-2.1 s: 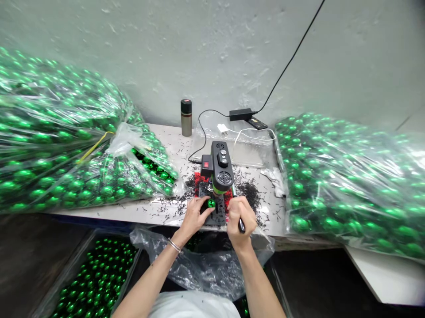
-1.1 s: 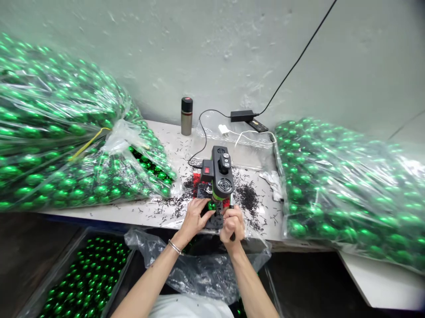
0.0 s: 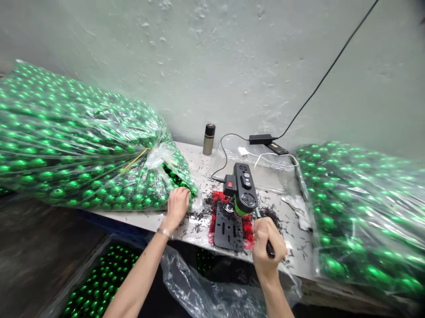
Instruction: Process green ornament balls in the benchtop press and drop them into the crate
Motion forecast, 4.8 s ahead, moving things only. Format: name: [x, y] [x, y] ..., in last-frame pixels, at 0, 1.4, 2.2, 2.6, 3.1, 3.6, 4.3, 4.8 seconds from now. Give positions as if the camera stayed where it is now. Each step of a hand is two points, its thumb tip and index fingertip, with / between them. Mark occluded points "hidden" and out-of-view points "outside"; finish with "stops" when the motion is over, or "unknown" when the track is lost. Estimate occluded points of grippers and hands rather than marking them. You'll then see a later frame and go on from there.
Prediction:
black press lever handle: [268, 245] [266, 251] [257, 253] [258, 255] [267, 247] [266, 250] [271, 237] [271, 237]
green ornament ball: hidden [229, 225] [231, 227] [231, 227] [222, 252] hidden hidden hidden
green ornament ball: hidden [195, 199] [195, 199] [195, 199] [195, 199] [195, 199] [200, 226] [203, 280]
green ornament ball: hidden hidden hidden hidden hidden hidden [194, 197] [181, 202]
left hand: [191, 194]/[193, 195] [231, 228]/[231, 218] [234, 230]/[232, 221] [234, 229]/[232, 219] [219, 261]/[222, 240] [200, 192]/[199, 189] [199, 200]/[199, 188] [185, 203]/[185, 194]
right hand: [259, 227]/[255, 239] [258, 230]/[251, 241] [254, 243]/[246, 250] [256, 240]/[248, 248] [260, 227]/[255, 245] [260, 230]/[254, 244] [200, 235]/[193, 223] [200, 277]/[198, 264]

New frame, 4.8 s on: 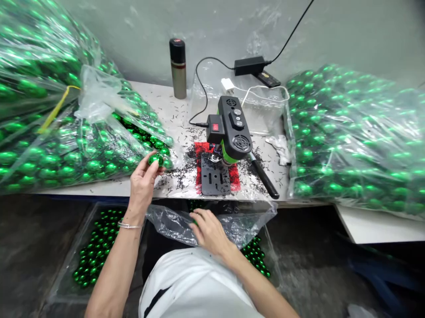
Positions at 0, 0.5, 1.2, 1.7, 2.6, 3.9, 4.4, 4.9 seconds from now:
green ornament ball: [154, 161] [161, 166] [191, 176] [211, 192] [202, 175] [220, 213] [277, 250] hidden
left hand: [158, 161]/[157, 151] [162, 166]/[162, 158] [190, 176]/[192, 170] [214, 198]/[214, 184] [203, 176]/[201, 174] [222, 215]/[218, 209] [203, 202]/[199, 194] [147, 141]/[149, 137]
right hand: [192, 221]/[189, 212] [188, 234]/[193, 234] [197, 228]/[193, 223] [220, 198]/[216, 188] [218, 202]/[210, 200] [221, 218]/[219, 205] [280, 250]/[278, 245] unknown

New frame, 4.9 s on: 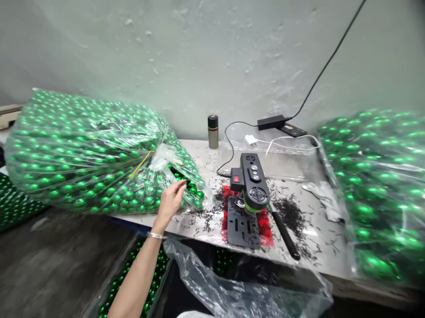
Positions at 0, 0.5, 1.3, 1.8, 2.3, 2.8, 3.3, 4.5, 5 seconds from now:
black press lever handle: [287, 238] [287, 238] [287, 238] [287, 238] [287, 238] [288, 248] [271, 254] [282, 250] [283, 251]
green ornament ball: hidden [195, 189] [220, 211] [240, 221] [241, 222] [245, 222] [245, 222] hidden hidden
green ornament ball: [200, 194] [200, 194] [200, 194] [200, 194] [200, 194] [200, 194] [200, 194] [207, 192] [212, 204]
left hand: [186, 185]/[188, 181] [200, 191]/[198, 186] [222, 209]/[220, 210] [243, 224]/[241, 214] [243, 226]/[243, 216] [247, 226]/[246, 216] [247, 227]/[246, 216] [209, 195]/[208, 190] [210, 203]/[214, 201]

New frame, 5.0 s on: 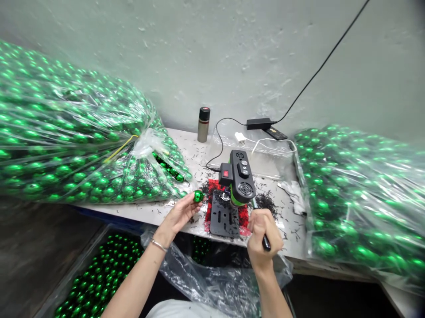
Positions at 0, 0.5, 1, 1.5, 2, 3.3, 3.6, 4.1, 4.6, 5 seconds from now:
black press lever handle: [264, 238] [262, 240] [262, 241] [252, 243] [244, 241] [264, 238] [263, 237] [266, 236] [271, 232] [261, 243]
green ornament ball: [198, 196] [221, 212] [226, 214] [226, 213] [226, 213] hidden hidden hidden hidden hidden
green ornament ball: hidden hidden hidden hidden hidden [181, 179] [201, 202] [218, 207] [224, 212] [227, 214]
left hand: [196, 195]/[199, 193] [225, 215]/[224, 206] [228, 218]/[228, 210] [228, 217]/[226, 209] [229, 218]/[226, 210] [186, 180]/[185, 173] [200, 199]/[203, 194] [224, 206]/[220, 200] [226, 215]/[225, 206] [229, 217]/[228, 208]
right hand: [257, 219]/[252, 235] [255, 221]/[250, 236] [255, 221]/[249, 234] [249, 231]/[241, 237] [243, 231]/[237, 235] [257, 218]/[252, 235] [256, 218]/[251, 234] [259, 215]/[254, 233] [263, 208]/[257, 227] [256, 222]/[248, 234]

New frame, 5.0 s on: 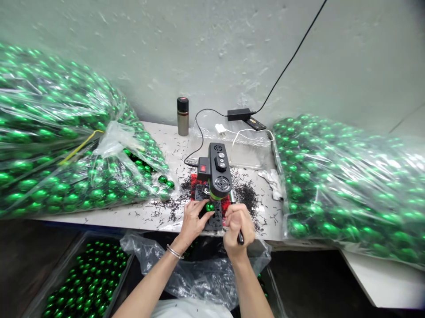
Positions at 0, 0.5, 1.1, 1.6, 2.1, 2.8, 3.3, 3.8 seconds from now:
black press lever handle: [239, 234] [231, 235] [246, 226] [242, 230] [242, 230] [244, 216] stops
green ornament ball: [210, 208] [210, 207] [209, 228] hidden hidden hidden hidden hidden
green ornament ball: hidden hidden hidden hidden [168, 192] [199, 225] [205, 230] [212, 233]
left hand: [212, 210]/[211, 201] [212, 211]/[210, 202] [212, 237]/[210, 220] [169, 174]/[163, 178] [175, 197]/[171, 187] [198, 225]/[203, 219] [205, 228]/[207, 224] [213, 242]/[210, 219]
right hand: [234, 214]/[227, 227] [229, 225]/[221, 228] [239, 204]/[233, 222] [236, 209]/[230, 225] [235, 209]/[229, 225] [207, 233]/[211, 220] [213, 238]/[213, 226] [216, 232]/[212, 223]

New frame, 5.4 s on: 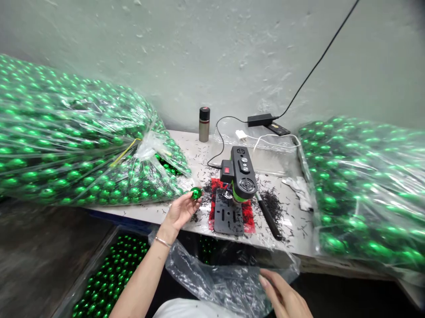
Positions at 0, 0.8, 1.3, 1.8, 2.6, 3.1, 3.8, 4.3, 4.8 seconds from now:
black press lever handle: [270, 220] [270, 220] [270, 220] [270, 220] [248, 238] [272, 234] [268, 235] stops
green ornament ball: [196, 193] [226, 210] [228, 212] [230, 212] [230, 213] [227, 241] hidden hidden hidden
green ornament ball: hidden hidden hidden hidden hidden hidden hidden [188, 189] [221, 208]
left hand: [194, 193]/[199, 188] [230, 214]/[228, 204] [231, 215]/[229, 207] [232, 216]/[230, 206] [233, 217]/[231, 208] [230, 249]/[229, 231] [188, 176]/[191, 175] [190, 189]/[191, 182] [224, 208]/[222, 201]
right hand: [259, 278]/[255, 270] [240, 277]/[235, 269] [246, 270]/[241, 262] [258, 224]/[272, 206] [243, 225]/[240, 232] [261, 211]/[256, 228] [258, 214]/[252, 225] [259, 214]/[254, 229] [258, 214]/[253, 229]

